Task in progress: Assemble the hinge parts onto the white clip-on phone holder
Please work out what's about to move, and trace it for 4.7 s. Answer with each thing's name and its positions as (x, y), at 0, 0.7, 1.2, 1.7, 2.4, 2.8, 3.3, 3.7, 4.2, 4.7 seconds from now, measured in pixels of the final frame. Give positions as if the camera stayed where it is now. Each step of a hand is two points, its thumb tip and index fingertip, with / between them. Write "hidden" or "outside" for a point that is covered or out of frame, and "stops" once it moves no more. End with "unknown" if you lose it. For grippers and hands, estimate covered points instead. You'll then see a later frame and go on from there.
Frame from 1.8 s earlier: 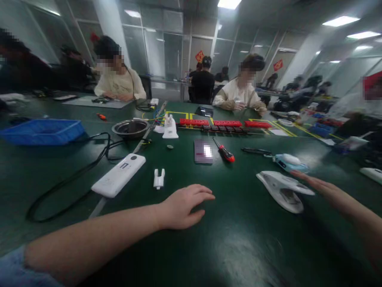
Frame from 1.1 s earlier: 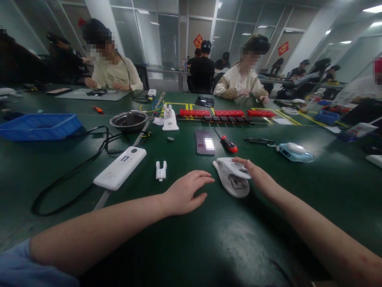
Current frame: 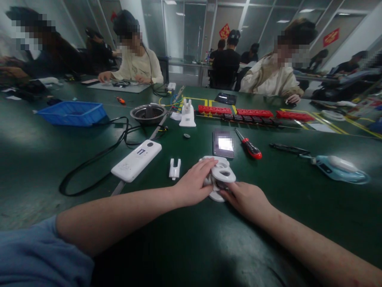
white clip base of the phone holder: (219, 178) (221, 178) (221, 178) (219, 188) (218, 184) (219, 192) stops
white U-shaped hinge piece: (174, 169) (174, 169) (174, 169) (175, 169) (238, 157) (225, 163) (221, 162) (221, 160) (222, 167) (223, 167)
round grey washer: hidden (244, 177) (242, 168) stops
left hand: (212, 185)/(220, 162) (215, 185)/(221, 162) (214, 187)/(220, 161) (213, 191)/(214, 169) (211, 179)/(218, 162) (215, 186)/(222, 166) (214, 185)/(222, 167) (212, 185)/(222, 168) (213, 186)/(222, 165) (213, 186)/(221, 165)
right hand: (221, 191)/(224, 187) (246, 178)/(242, 179) (257, 168)/(249, 163) (164, 168)/(174, 162) (228, 155)/(231, 150) (220, 144)/(216, 156) (215, 157)/(215, 157) (215, 159)/(215, 158) (235, 151)/(234, 154) (239, 172)/(240, 169)

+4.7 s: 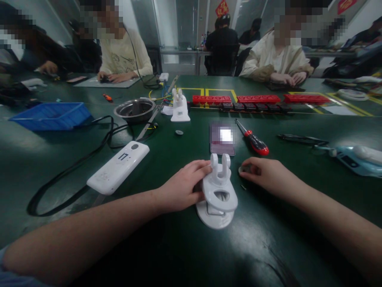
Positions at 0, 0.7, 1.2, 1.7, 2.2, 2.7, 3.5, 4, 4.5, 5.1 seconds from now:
white clip base of the phone holder: (218, 201) (215, 190) (216, 193) (218, 199) (216, 197) (217, 196) (217, 196) (217, 198) (216, 190) (216, 189)
white U-shaped hinge piece: (220, 169) (206, 152) (205, 154) (207, 155) (205, 153) (204, 154) (205, 153) (206, 155) (202, 152) (204, 158)
round grey washer: (242, 171) (228, 171) (209, 171) (212, 176) (211, 176) (212, 177) (212, 178) (213, 179) (210, 176) (210, 175)
small screw: (244, 188) hidden hidden hidden hidden hidden hidden hidden (222, 163) (220, 172)
left hand: (208, 195)/(217, 167) (206, 173)/(207, 172) (204, 177)/(204, 180) (204, 177)/(199, 185) (204, 176)/(200, 184) (203, 177)/(201, 184) (203, 176)/(200, 184) (205, 177)/(202, 184) (201, 175)/(198, 183) (202, 177)/(199, 189)
right hand: (240, 173)/(242, 169) (229, 175)/(226, 172) (221, 174)/(219, 173) (228, 170)/(222, 142) (241, 185)/(240, 186) (257, 153)/(255, 151) (268, 144)/(263, 146) (250, 157)/(248, 159) (230, 167)/(229, 167) (231, 173)/(226, 176)

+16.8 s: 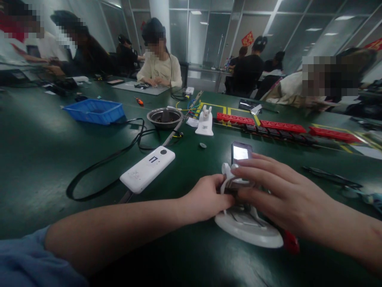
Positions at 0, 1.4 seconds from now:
right hand: (252, 197)/(239, 193) (245, 187)/(242, 184)

